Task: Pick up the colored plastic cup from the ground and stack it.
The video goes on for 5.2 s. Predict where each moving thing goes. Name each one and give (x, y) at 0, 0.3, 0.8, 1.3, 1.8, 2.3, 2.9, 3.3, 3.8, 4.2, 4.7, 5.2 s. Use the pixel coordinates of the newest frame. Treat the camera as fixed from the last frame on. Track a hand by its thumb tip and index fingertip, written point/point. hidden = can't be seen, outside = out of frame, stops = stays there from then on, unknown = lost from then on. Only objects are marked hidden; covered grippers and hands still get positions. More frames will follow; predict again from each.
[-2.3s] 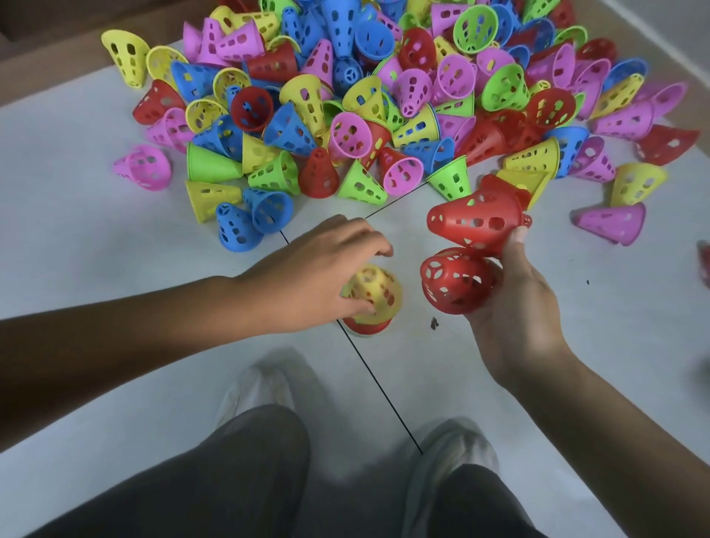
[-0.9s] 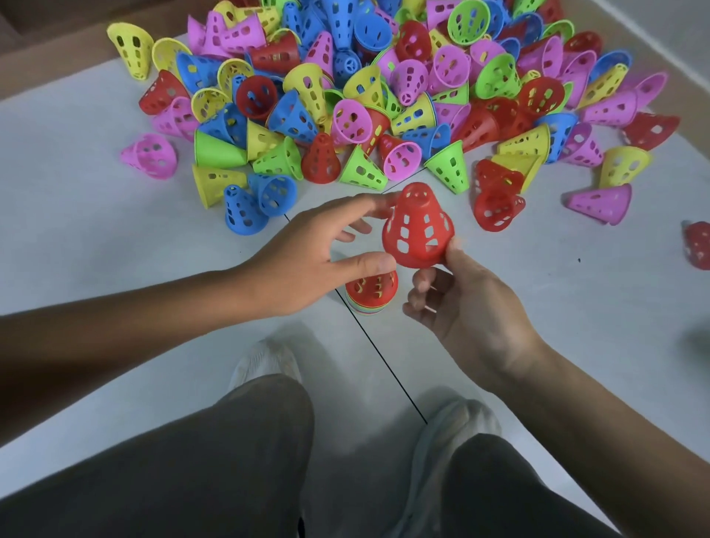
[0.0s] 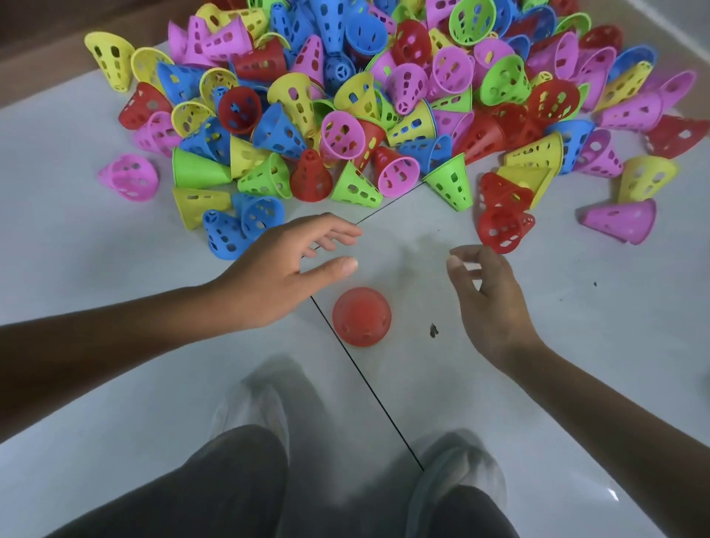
green plastic cup: (355, 187) (355, 187) (355, 187) (355, 192) (345, 221) (378, 222) (359, 281) (361, 318) (361, 318) (361, 318) hidden hidden
pink plastic cup: (342, 136) (342, 136) (342, 136) (346, 141) (344, 171) (373, 158) (366, 234) (345, 251) (336, 271) (353, 295) (352, 350) (352, 350)
green plastic cup: (450, 182) (450, 182) (450, 182) (450, 187) (453, 210) (475, 214) (493, 242) (501, 255) (497, 289) (471, 291) (446, 283) (376, 304)
red plastic cup: (504, 228) (504, 228) (504, 228) (515, 216) (530, 201) (534, 214) (561, 263) (522, 298) (461, 470) stops
left hand: (352, 260)/(359, 234) (348, 218)/(349, 196) (348, 193)/(355, 148) (352, 195)/(342, 158) (345, 212)/(338, 192) (366, 202)/(363, 181) (342, 244)/(344, 249) (337, 271)/(335, 265) (322, 231)/(314, 252) (329, 252)/(314, 297) (337, 274)/(338, 263) (373, 313)/(377, 254)
right hand: (456, 257)/(452, 254) (454, 238)/(466, 203) (452, 214)/(474, 148) (463, 201)/(468, 157) (451, 226)/(470, 186) (474, 244)/(494, 216) (495, 269)/(514, 261) (499, 278)/(519, 279) (509, 295)/(508, 304) (506, 294)/(483, 315) (490, 285)/(449, 299) (426, 298)/(402, 336)

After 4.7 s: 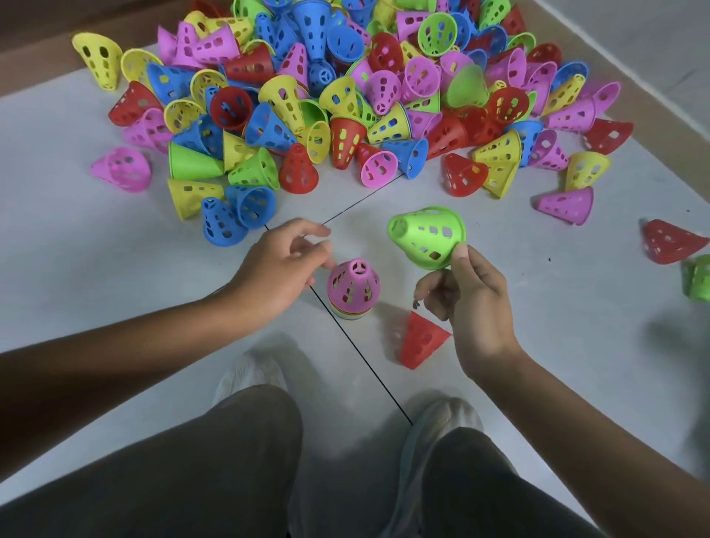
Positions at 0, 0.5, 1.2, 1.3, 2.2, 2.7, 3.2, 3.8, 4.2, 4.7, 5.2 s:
green plastic cup: (428, 236) (375, 247) (361, 285) (361, 285) (361, 285) hidden hidden hidden hidden hidden hidden
red plastic cup: (422, 339) (422, 339) (443, 378) (443, 379) (390, 285) (352, 286) stops
blue plastic cup: (268, 129) (268, 129) (268, 129) (268, 129) (268, 129) (268, 129) (268, 129) (268, 129) (268, 129) (254, 133) (240, 137)
left hand: (335, 242)/(333, 236) (369, 265)/(370, 220) (347, 294)/(347, 248) (347, 296)/(346, 250) (388, 306)/(393, 245) (362, 297)/(355, 236) (261, 205)/(256, 164) (275, 164)/(282, 101) (300, 151)/(298, 94) (312, 146)/(300, 118) (314, 133)/(298, 137)
right hand: (462, 245)/(430, 259) (411, 256)/(393, 287) (452, 338)/(455, 326) (449, 339)/(453, 331) (424, 254)/(420, 236) (432, 262)/(424, 254) (420, 182)/(427, 161) (407, 150)/(413, 80) (383, 141)/(371, 75) (360, 129)/(362, 101) (345, 122)/(347, 98)

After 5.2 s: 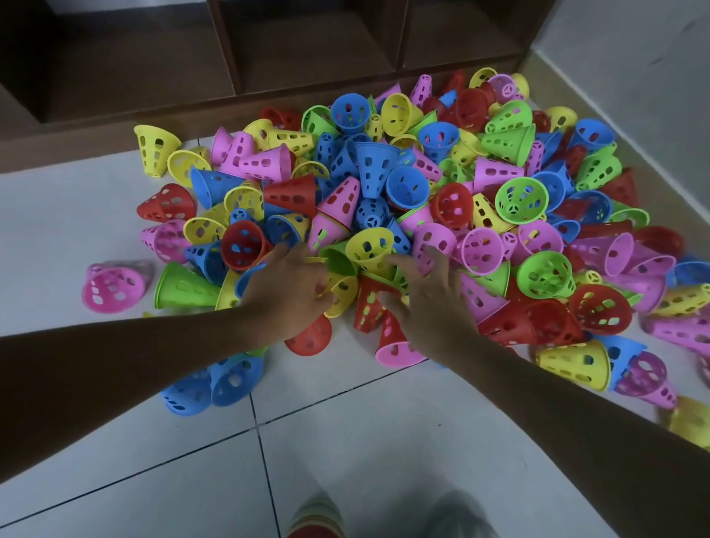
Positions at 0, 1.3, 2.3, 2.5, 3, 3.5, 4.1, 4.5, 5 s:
red plastic cup: (372, 303) (400, 314) outside outside outside outside outside hidden hidden
yellow plastic cup: hidden (424, 349) outside outside outside outside outside outside outside
blue plastic cup: (251, 280) (257, 385) outside outside outside outside outside outside outside
yellow plastic cup: (338, 294) (317, 298) (231, 523) (219, 525) outside outside (231, 524) (212, 429) (252, 402)
yellow plastic cup: hidden (281, 341) outside outside outside outside outside outside outside
left hand: (338, 293)/(318, 290) (293, 302)/(281, 327) outside outside outside outside outside (157, 514)/outside (201, 495)/(225, 514)
right hand: (377, 291)/(390, 259) (430, 304)/(430, 306) outside outside outside (361, 528)/(337, 497) (328, 515)/(289, 527) outside outside

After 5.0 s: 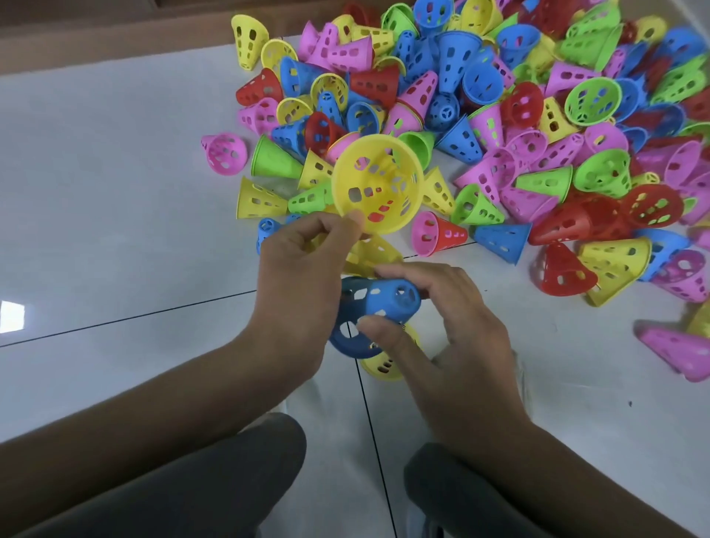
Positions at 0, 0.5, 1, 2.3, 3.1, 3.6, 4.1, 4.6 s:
blue plastic cup: (372, 311) (391, 350) (391, 350) (391, 350) hidden hidden hidden hidden
yellow plastic cup: (377, 183) (357, 204) (396, 231) (432, 300) (390, 350) stops
yellow plastic cup: (373, 256) (351, 276) (387, 302) hidden hidden hidden hidden hidden
blue plastic cup: (316, 232) (316, 232) (316, 232) (316, 232) (316, 232) (316, 232) (316, 232) (320, 218)
blue plastic cup: (267, 231) (267, 231) (267, 231) (267, 231) (267, 231) (267, 231) (293, 232) (284, 235)
red cup with pink cup inside: (437, 233) (437, 233) (437, 233) (437, 233) (437, 233) (437, 233) (437, 233) (417, 229)
green plastic cup: (476, 206) (476, 206) (476, 206) (476, 206) (476, 206) (476, 206) (476, 206) (440, 220)
left hand: (356, 214)/(361, 242) (336, 234)/(345, 261) (376, 267)/(379, 286) (393, 293)/(379, 307) (315, 247)/(314, 248) (315, 234)/(306, 211) (314, 228)/(306, 213) (318, 234)/(309, 204)
right hand: (367, 315)/(380, 269) (393, 336)/(405, 297) (419, 315)/(415, 286) (440, 328)/(460, 242) (371, 404)/(415, 277) (436, 254)/(439, 230) (452, 244)/(449, 176) (442, 251)/(416, 199)

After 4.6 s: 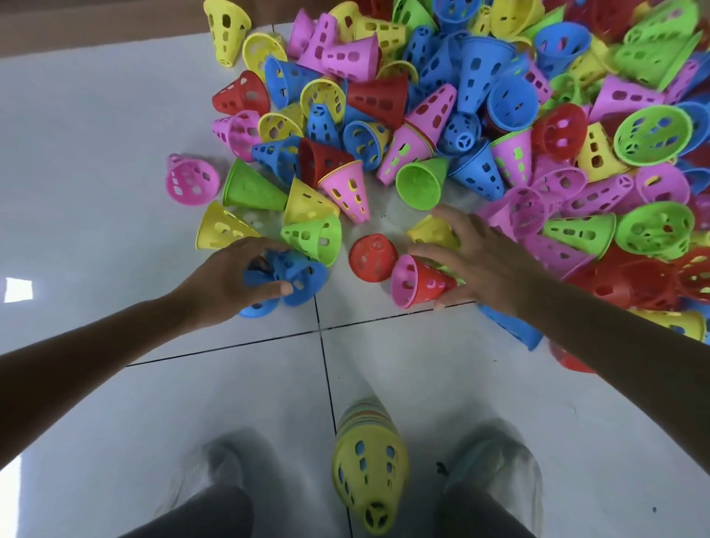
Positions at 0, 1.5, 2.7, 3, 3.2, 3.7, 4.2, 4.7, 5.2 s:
yellow plastic cup: (433, 232) (413, 305) (464, 508) (453, 521) (473, 524) (481, 488) outside (450, 509) (476, 494)
blue plastic cup: (300, 276) (321, 299) outside outside outside outside hidden hidden hidden
blue plastic cup: (257, 293) (266, 350) outside outside outside outside outside outside hidden
red cup with pink cup inside: (419, 282) (423, 270) (489, 507) (474, 515) (497, 534) (509, 488) outside outside outside
green plastic cup: (447, 270) (436, 353) outside outside outside outside outside outside outside
left hand: (297, 293)/(290, 253) (296, 321)/(301, 289) outside/(282, 526) outside/(341, 513) outside/(344, 501) (434, 504)/(405, 430) (429, 523)/(426, 403) outside/(375, 474) outside/(393, 471)
right hand: (447, 311)/(420, 246) (435, 294)/(431, 286) (539, 450)/(494, 481) (523, 467)/(476, 487) (542, 467)/(506, 517) (556, 470)/(496, 481) (499, 495)/(452, 527) (529, 482)/(458, 480) (556, 465)/(484, 487)

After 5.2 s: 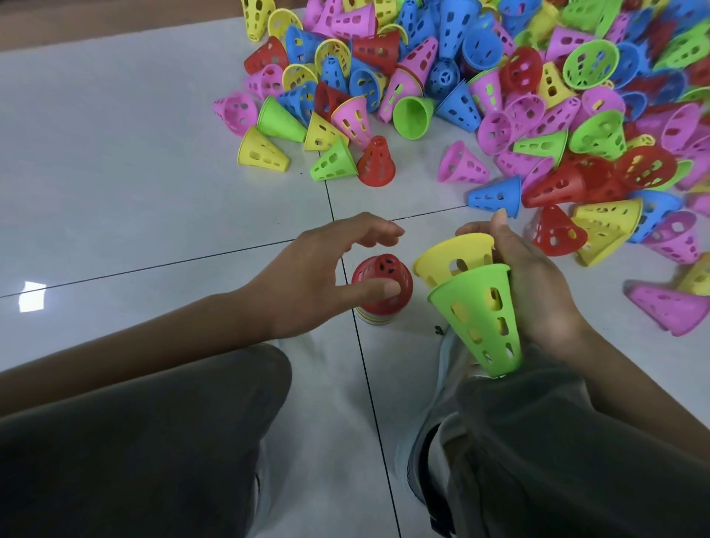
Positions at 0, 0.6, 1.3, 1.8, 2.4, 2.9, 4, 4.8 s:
stack of colored cups: (380, 292) (380, 292) (380, 292) (382, 288) (398, 223) (397, 199) stops
yellow plastic cup: (454, 257) (423, 197) (424, 196) hidden hidden hidden hidden hidden
green plastic cup: (479, 316) (427, 265) (402, 244) (389, 273) (402, 199) (402, 181) stops
red plastic cup: (375, 163) (375, 163) (375, 163) (375, 163) (375, 163) (375, 163) (380, 161) (383, 144)
green plastic cup: (334, 162) (334, 162) (334, 162) (334, 162) (334, 162) (334, 162) (356, 173) (352, 164)
blue plastic cup: (496, 196) (496, 196) (496, 196) (496, 196) (496, 196) (496, 196) (496, 196) (476, 169)
red plastic cup: hidden hidden (546, 183) (546, 183) (546, 183) (546, 183) (546, 183) (511, 205)
left hand: (393, 284)/(396, 237) (433, 318)/(441, 207) (410, 281)/(410, 190) (408, 304)/(395, 246) (411, 226)/(406, 182) (414, 158)/(412, 141) (391, 165)/(389, 136) (386, 140)/(382, 125)
right hand: (501, 212)/(457, 240) (483, 185)/(415, 219) (454, 225)/(423, 221) (464, 262)/(445, 253) (476, 228)/(469, 212) (515, 214)/(529, 187) (482, 175)/(518, 128) (494, 145)/(502, 122)

